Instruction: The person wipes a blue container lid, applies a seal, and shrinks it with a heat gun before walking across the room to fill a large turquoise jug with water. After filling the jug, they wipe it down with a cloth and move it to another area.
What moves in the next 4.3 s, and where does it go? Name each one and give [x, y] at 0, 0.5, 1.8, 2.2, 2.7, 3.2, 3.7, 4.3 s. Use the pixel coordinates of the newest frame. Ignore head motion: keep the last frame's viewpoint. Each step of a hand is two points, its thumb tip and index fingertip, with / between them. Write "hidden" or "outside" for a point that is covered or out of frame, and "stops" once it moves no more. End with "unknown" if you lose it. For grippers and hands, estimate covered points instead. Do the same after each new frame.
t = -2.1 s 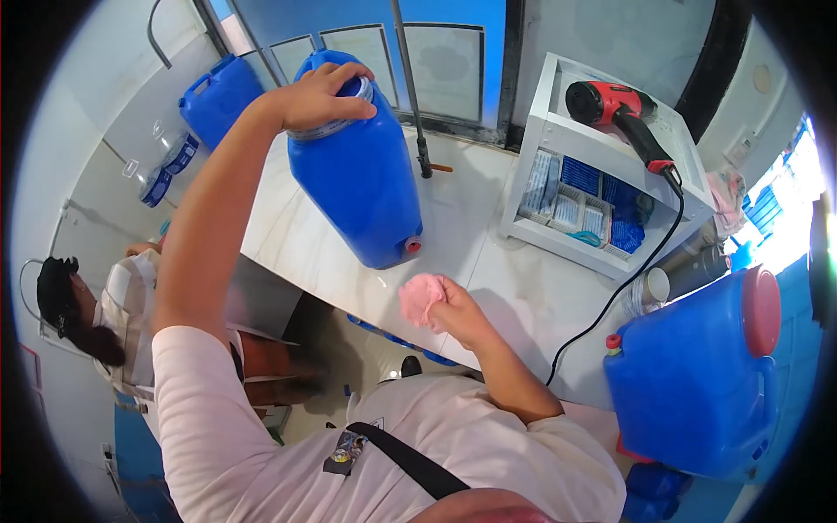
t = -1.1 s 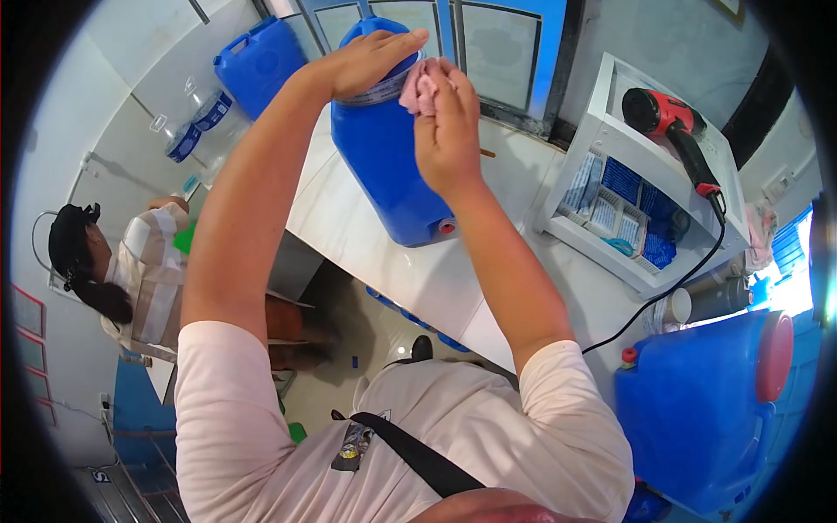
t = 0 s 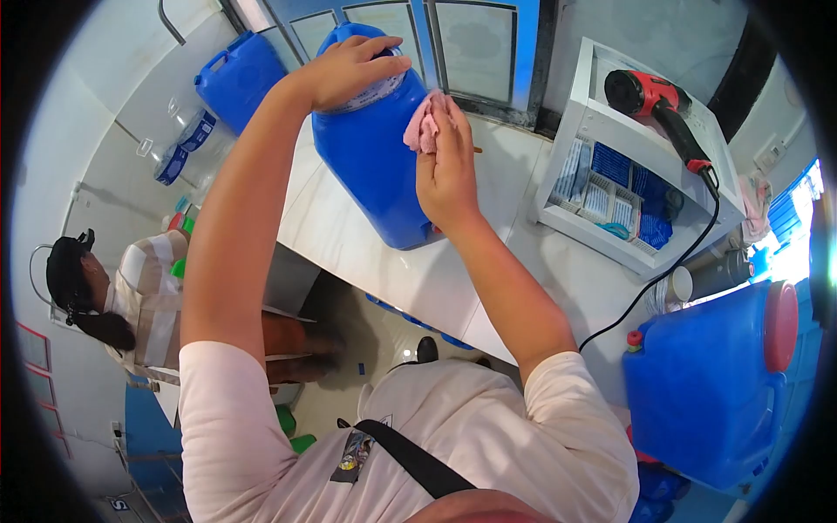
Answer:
blue jerrycan with blue lid: [375, 146] [366, 146] [401, 132] [391, 152] [407, 160] [369, 142] [361, 280] [394, 363]
pink cloth: [422, 124] [405, 127] [351, 122] [417, 88] [442, 232] [447, 218] [492, 350] [504, 400]
left hand: [406, 73]/[405, 42] [400, 54]/[395, 40] [314, 149]/[332, 130] [319, 66]/[316, 54] [383, 45]/[367, 43] [358, 54]/[355, 46] [350, 199]/[339, 194] [400, 474]/[406, 444]
right hand: [428, 138]/[438, 97] [401, 147]/[412, 104] [344, 172]/[316, 154] [420, 73]/[413, 48] [434, 222]/[444, 201] [418, 211]/[435, 212] [479, 363]/[483, 358] [505, 407]/[497, 410]

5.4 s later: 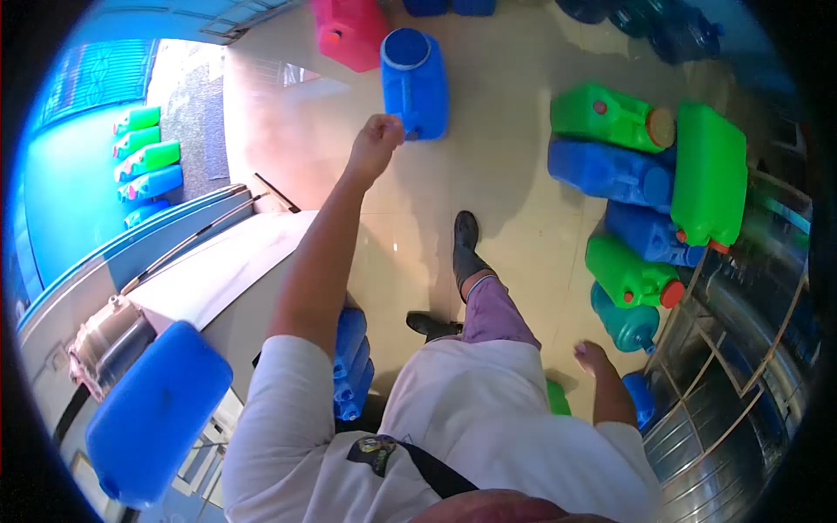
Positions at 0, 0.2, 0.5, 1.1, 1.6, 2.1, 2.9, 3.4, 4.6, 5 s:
pink cloth: [579, 349] [543, 254] [506, 200] [241, 476] [174, 467] [130, 454] stops
large turquoise water jug: [625, 318] [625, 318] [625, 318] [625, 318] [625, 318] [625, 318] [625, 318] [625, 318] [628, 328] [605, 335]
left hand: [400, 124]/[398, 121] [361, 214]/[354, 204] [325, 374]/[327, 375] [313, 431]/[314, 424] [395, 452]/[397, 449] [411, 452]/[418, 449] [541, 367]/[556, 359] [557, 292]/[559, 279] [624, 263]/[619, 256] [651, 268]/[653, 253]
right hand: [574, 351]/[579, 354] [540, 267]/[542, 258] [485, 221]/[483, 211] [240, 500]/[231, 496] [144, 488]/[128, 484] [105, 455]/[95, 453] [354, 372]/[350, 364] [387, 395]/[382, 392] [647, 351]/[652, 350] [614, 368]/[618, 370]

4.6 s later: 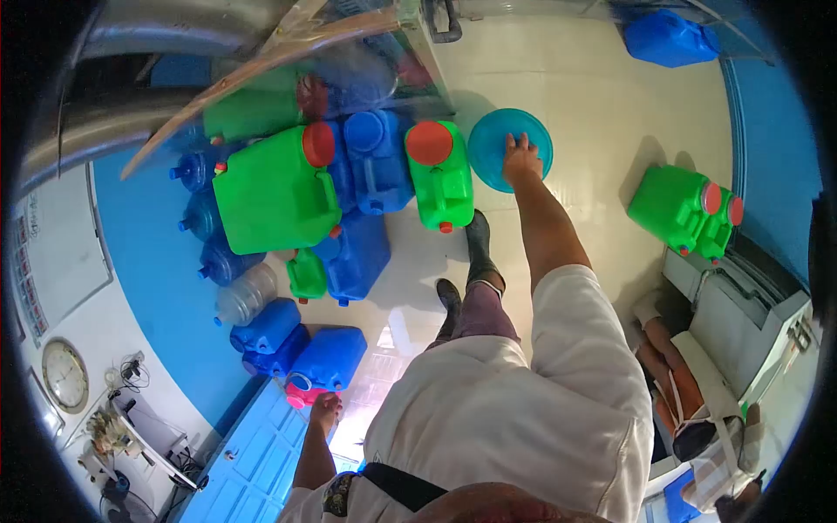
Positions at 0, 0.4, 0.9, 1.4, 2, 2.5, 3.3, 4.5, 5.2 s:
large turquoise water jug: [510, 149] [523, 191] [551, 408] [562, 509] outside outside outside outside outside
small blue jug cap: hidden hidden [554, 438] hidden hidden outside hidden [538, 522] [538, 522]
left hand: [337, 397]/[337, 396] [334, 365]/[328, 357] [541, 457]/[570, 454] outside outside outside outside outside outside
right hand: [510, 158]/[512, 136] [537, 226]/[543, 213] [547, 471]/[578, 463] outside outside outside outside outside outside

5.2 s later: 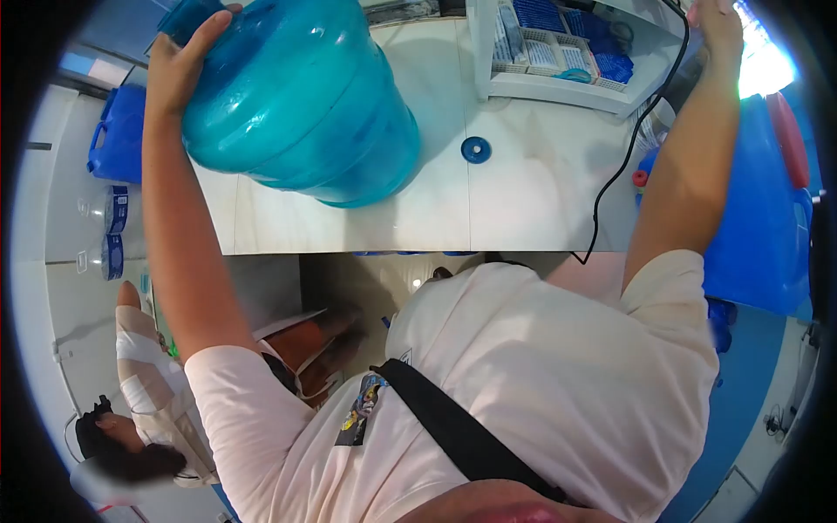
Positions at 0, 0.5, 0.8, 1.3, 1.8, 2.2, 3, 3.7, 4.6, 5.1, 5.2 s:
pink cloth: [700, 13] [717, 174] [745, 330] [680, 346] [580, 235] [451, 136] [438, 159] [473, 222] [486, 196] [481, 196] [495, 210]
large turquoise water jug: [298, 102] [313, 86] [319, 104] [323, 113] [295, 93] stops
left hand: [228, 18]/[234, 15] [223, 14]/[227, 12] [204, 25]/[214, 16] [203, 19]/[213, 16] [165, 216]/[159, 163] [411, 166]/[393, 135] [417, 192]/[375, 158] [386, 249]/[385, 240] [444, 223]/[431, 197] [406, 231]/[397, 211] [420, 232]/[405, 215]

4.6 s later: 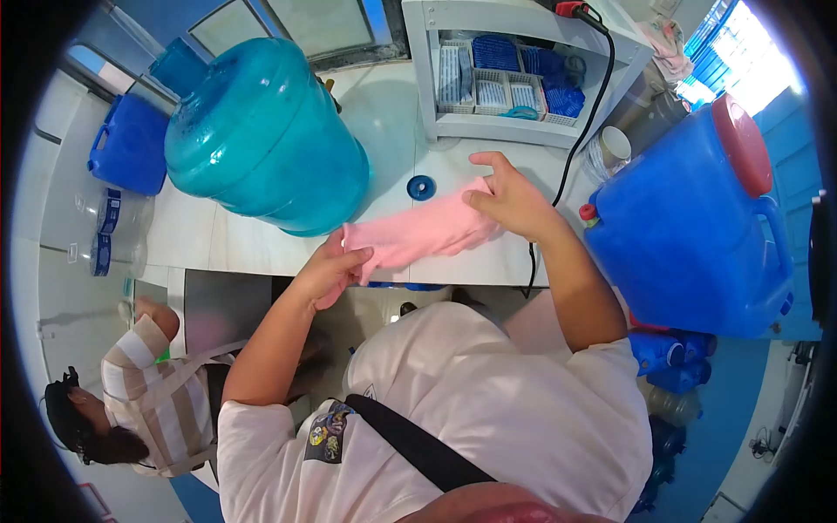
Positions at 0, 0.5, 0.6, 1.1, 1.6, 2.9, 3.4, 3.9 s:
pink cloth: [418, 230] [399, 230] [408, 243] [370, 149] [228, 117] [258, 199] [258, 177] [260, 150]
large turquoise water jug: [264, 137] [264, 137] [264, 137] [264, 137] [238, 148] [263, 127] [257, 140] [251, 153]
left hand: [371, 252]/[369, 230] [334, 257]/[328, 239] [339, 257]/[328, 242] [361, 189]/[368, 169] [144, 98]/[150, 86] [194, 61]/[211, 62] unknown
right hand: [473, 198]/[474, 165] [482, 225]/[479, 201] [475, 212]/[471, 195] [409, 159]/[386, 151] [238, 154]/[227, 106] [279, 221]/[254, 219] unknown

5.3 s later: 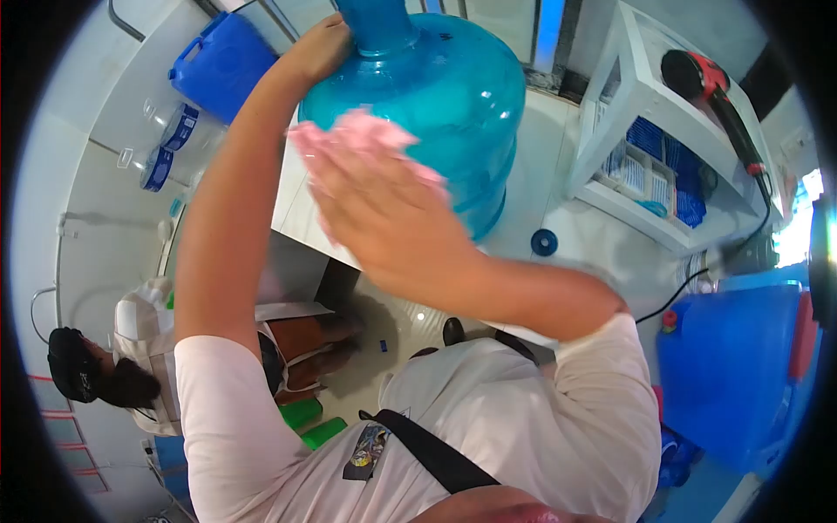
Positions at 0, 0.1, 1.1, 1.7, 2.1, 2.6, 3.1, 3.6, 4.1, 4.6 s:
pink cloth: [366, 146] [336, 126] [621, 342] [625, 435] [669, 447] [667, 489] [639, 471] [409, 163] [482, 85] [454, 15]
large turquoise water jug: [425, 118] [425, 116] [424, 145] [424, 145] [424, 145] [424, 145] [424, 145] [412, 146] [409, 131] [402, 132]
left hand: [363, 24]/[373, 28] [356, 25]/[372, 30] [458, 298]/[480, 255] [636, 428]/[624, 434] [676, 449]/[669, 448] [654, 508]/[673, 483] [548, 448]/[535, 416] [261, 103]/[243, 74] [324, 34]/[323, 30] [309, 37]/[322, 32]
right hand: [355, 213]/[331, 166] [340, 201]/[310, 159] [629, 347]/[627, 326] [633, 479]/[644, 465] [664, 470]/[667, 458] [675, 477]/[672, 473] [672, 444]/[648, 467] [382, 207]/[387, 160] [458, 105]/[446, 61] [456, 32]/[418, 48]

